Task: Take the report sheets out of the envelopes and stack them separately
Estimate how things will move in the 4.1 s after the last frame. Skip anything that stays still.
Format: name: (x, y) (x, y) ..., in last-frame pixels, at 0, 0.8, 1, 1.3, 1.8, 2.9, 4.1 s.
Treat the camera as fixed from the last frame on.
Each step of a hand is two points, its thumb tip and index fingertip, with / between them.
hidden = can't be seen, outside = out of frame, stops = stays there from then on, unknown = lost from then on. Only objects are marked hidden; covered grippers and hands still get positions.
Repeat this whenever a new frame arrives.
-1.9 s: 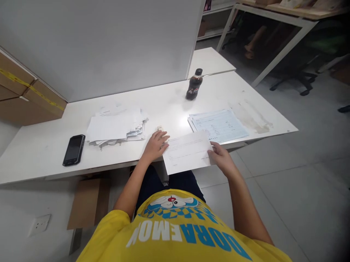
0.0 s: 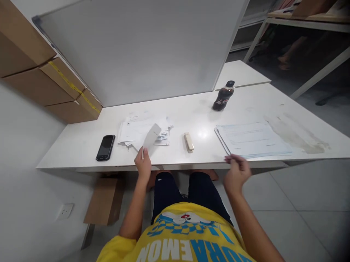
mostly blank white sheet: (151, 137) (171, 163) (168, 165) (168, 165) (168, 164) hidden hidden
white printed sheet with logo: (137, 129) (137, 129) (137, 129) (139, 134) (137, 140) (171, 165) (175, 150)
left hand: (145, 150)/(146, 145) (147, 160)/(137, 154) (141, 152)/(134, 142) (146, 145)/(147, 138) (147, 147)/(147, 136) (171, 181)/(173, 166) (155, 156)/(156, 152)
right hand: (231, 159)/(230, 156) (186, 170)/(184, 169) (184, 171)/(184, 172) (183, 173)/(183, 170) (182, 172)/(183, 172) (186, 171)/(185, 161) (189, 160)/(191, 151)

